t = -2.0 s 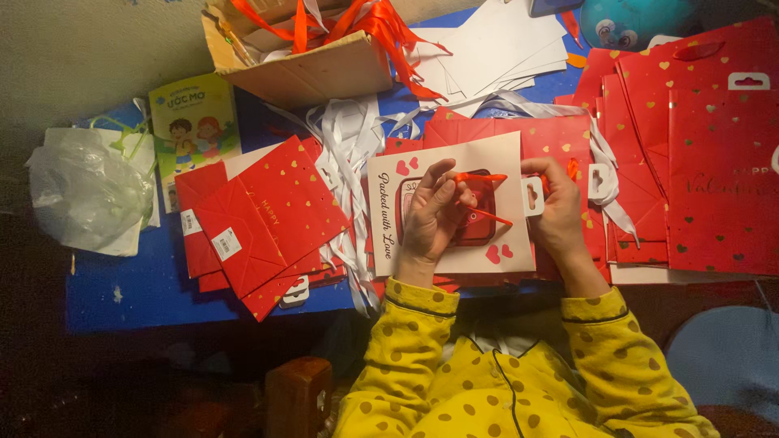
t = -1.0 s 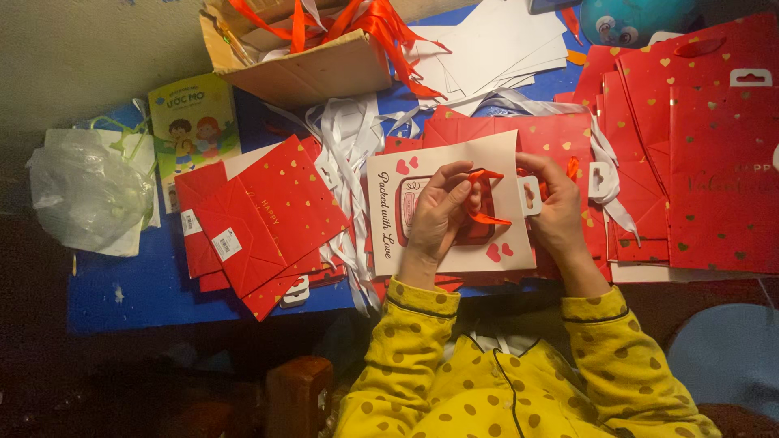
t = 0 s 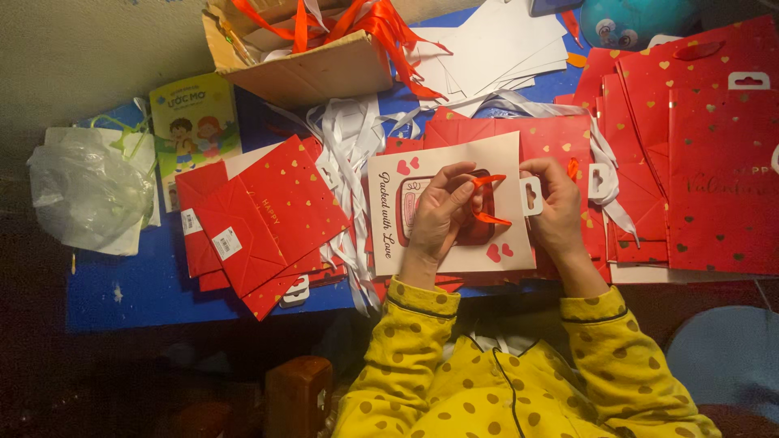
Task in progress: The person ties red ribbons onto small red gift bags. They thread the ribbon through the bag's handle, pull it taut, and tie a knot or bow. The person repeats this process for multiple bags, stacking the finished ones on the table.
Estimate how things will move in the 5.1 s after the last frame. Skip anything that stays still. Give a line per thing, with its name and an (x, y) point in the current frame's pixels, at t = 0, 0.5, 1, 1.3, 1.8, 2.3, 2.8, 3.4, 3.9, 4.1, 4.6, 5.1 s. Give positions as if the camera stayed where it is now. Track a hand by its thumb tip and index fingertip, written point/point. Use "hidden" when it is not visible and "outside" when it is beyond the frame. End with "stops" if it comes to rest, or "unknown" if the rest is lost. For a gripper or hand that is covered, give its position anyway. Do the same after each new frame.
white and red gift bag: (450, 206) (451, 206) (450, 206) (450, 207) (449, 205) (449, 205) (450, 202) (436, 231) (430, 241) (421, 231) (420, 243) (419, 251)
red ribbon: (482, 198) (482, 199) (482, 199) (482, 200) (485, 197) (493, 195) (501, 194) (525, 191) (508, 209) (468, 221) (463, 244) (461, 239)
left hand: (469, 185)/(473, 166) (471, 185)/(475, 167) (471, 187)/(475, 168) (470, 188)/(474, 169) (472, 185)/(476, 167) (473, 187)/(477, 167) (475, 185)/(479, 166) (538, 264)/(505, 195) (492, 241)/(482, 196) (474, 261)/(473, 219) (469, 280)/(473, 240) (467, 270)/(473, 234)
right hand: (519, 178)/(518, 171) (516, 185)/(513, 177) (509, 190)/(509, 173) (512, 189)/(512, 179) (510, 185)/(506, 172) (514, 181)/(518, 168) (531, 170)/(530, 168) (546, 186)/(544, 181) (538, 222)/(523, 184) (496, 238)/(481, 204) (467, 288)/(462, 282) (500, 295)/(482, 264)

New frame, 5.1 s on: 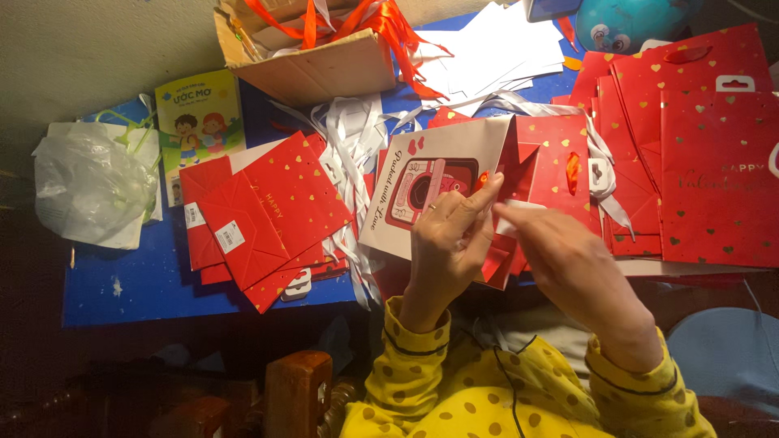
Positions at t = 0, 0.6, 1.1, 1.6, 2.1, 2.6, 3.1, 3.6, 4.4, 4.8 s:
white and red gift bag: (443, 195) (480, 211) (532, 190) (499, 164) (468, 161) (445, 170) (432, 166) (445, 182) (492, 195) (492, 195)
red ribbon: (483, 181) (522, 236) hidden hidden hidden hidden hidden hidden hidden hidden
red ribbon: hidden hidden hidden hidden hidden hidden hidden (354, 180) (489, 203) (474, 210)
left hand: (487, 214)/(496, 172) (520, 272)/(542, 248) (448, 259)/(450, 248) (512, 211)/(511, 191) (501, 231)/(492, 212) (358, 187)/(357, 181) (353, 196)/(336, 185) (360, 191)/(352, 193) (544, 239)/(549, 230) (531, 234)/(526, 211)
right hand: (518, 238)/(502, 206) (547, 234)/(547, 197) (533, 241)/(546, 196) (573, 203)/(569, 217) (527, 183)/(540, 156) (497, 193)/(502, 159) (474, 202)/(475, 174) (485, 216)/(486, 189) (559, 244)/(562, 223) (551, 251)/(554, 238)

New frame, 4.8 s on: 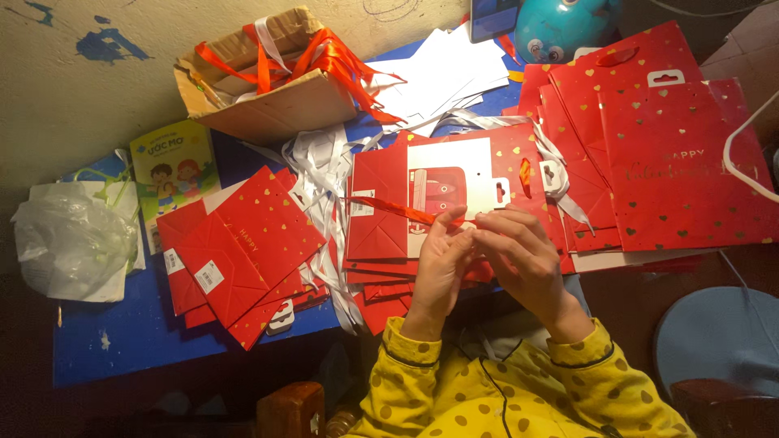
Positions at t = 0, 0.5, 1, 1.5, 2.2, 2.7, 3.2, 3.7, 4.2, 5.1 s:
white and red gift bag: (420, 198) (420, 198) (419, 200) (412, 186) (427, 183) (433, 185) (428, 187) stops
red ribbon: (408, 213) (467, 212) (550, 271) (510, 241) (519, 239) (528, 245) (518, 238) (506, 231) (501, 226) (455, 185)
left hand: (467, 230)/(464, 208) (484, 248)/(490, 242) (501, 233)/(481, 208) (468, 194)/(459, 182) (474, 190)/(473, 190) (477, 195)/(476, 194) (475, 194)/(473, 190) (465, 189)/(461, 189) (475, 193)/(464, 190) (470, 192)/(454, 199)
right hand: (480, 243)/(477, 230) (571, 234)/(570, 230) (562, 184)/(557, 178) (490, 177)/(492, 171) (486, 196)/(489, 187) (491, 200)/(495, 192) (488, 202)/(488, 190) (481, 204)/(489, 199) (483, 203)/(494, 199) (484, 201)/(489, 194)

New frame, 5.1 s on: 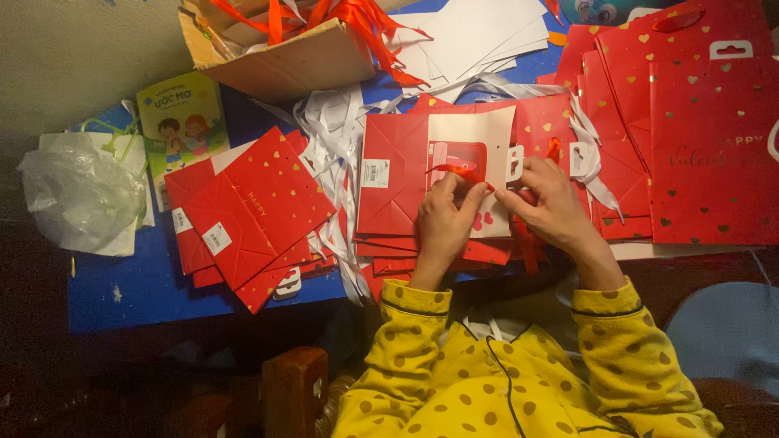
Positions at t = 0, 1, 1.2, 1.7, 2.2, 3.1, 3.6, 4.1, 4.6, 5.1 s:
red ribbon: (469, 175) (448, 170) (457, 153) (441, 161) (433, 169) (438, 145) (430, 144) (428, 152) (421, 115) (435, 128)
left hand: (485, 184)/(467, 191) (475, 170)/(459, 188) (492, 179)/(476, 179) (476, 172)/(463, 176) (479, 166)/(472, 182) (494, 173)/(479, 177) (461, 165)/(460, 169) (436, 157)/(441, 151) (394, 65)/(405, 52) (458, 67)/(461, 98)
right hand: (499, 195)/(506, 187) (500, 187)/(502, 177) (500, 187)/(501, 177) (499, 185)/(502, 175) (500, 182)/(504, 172) (502, 181)/(506, 172) (502, 181)/(508, 173) (502, 182)/(515, 153) stops

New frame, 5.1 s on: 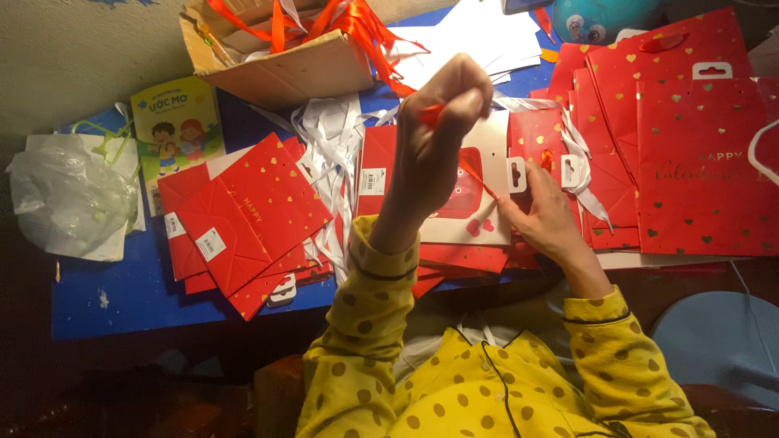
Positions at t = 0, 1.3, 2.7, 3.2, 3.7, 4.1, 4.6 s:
white and red gift bag: (433, 181) (428, 184) (421, 195) stops
red ribbon: (453, 146) (456, 242) (483, 244) (477, 255) (465, 251) (448, 235) (459, 246)
left hand: (479, 90)/(478, 119) (451, 165)/(479, 216) (485, 203)/(481, 216) (484, 208)/(482, 219) (473, 194)/(473, 205) (456, 181)/(460, 177) (463, 179)/(463, 184)

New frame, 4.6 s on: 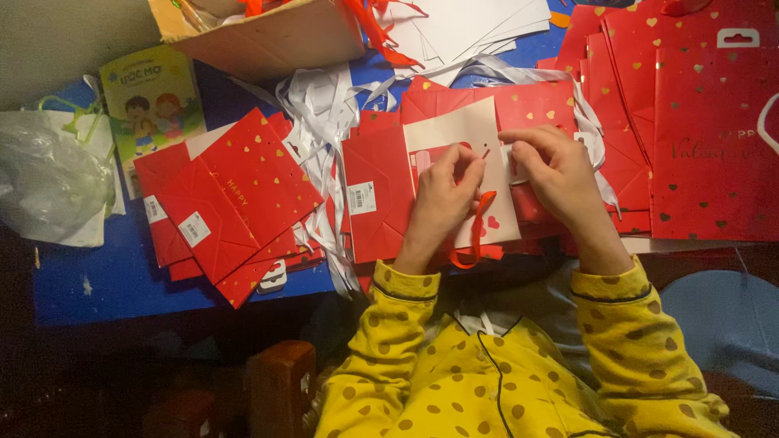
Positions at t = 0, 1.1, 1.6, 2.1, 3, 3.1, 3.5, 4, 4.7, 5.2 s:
white and red gift bag: (428, 181) (422, 174) stops
red ribbon: (472, 237) (445, 213) (445, 199) (447, 197) (447, 188) (443, 184) (442, 174) (444, 173) stops
left hand: (479, 164)/(478, 169) (467, 128)/(463, 139) (458, 119)/(462, 147) (459, 121)/(463, 146) (454, 120)/(459, 142) (451, 117)/(457, 139) (448, 115)/(453, 135) (451, 118)/(457, 134) (455, 125)/(455, 145) (456, 127)/(457, 141)
right hand: (518, 148)/(504, 139) (477, 134)/(478, 118) (496, 109)/(497, 111) (482, 132)/(485, 123) (489, 118)/(491, 109) (476, 131)/(476, 107) (490, 104)/(490, 102) (464, 137)/(470, 116) (470, 133)/(475, 109) (474, 130)/(475, 106)

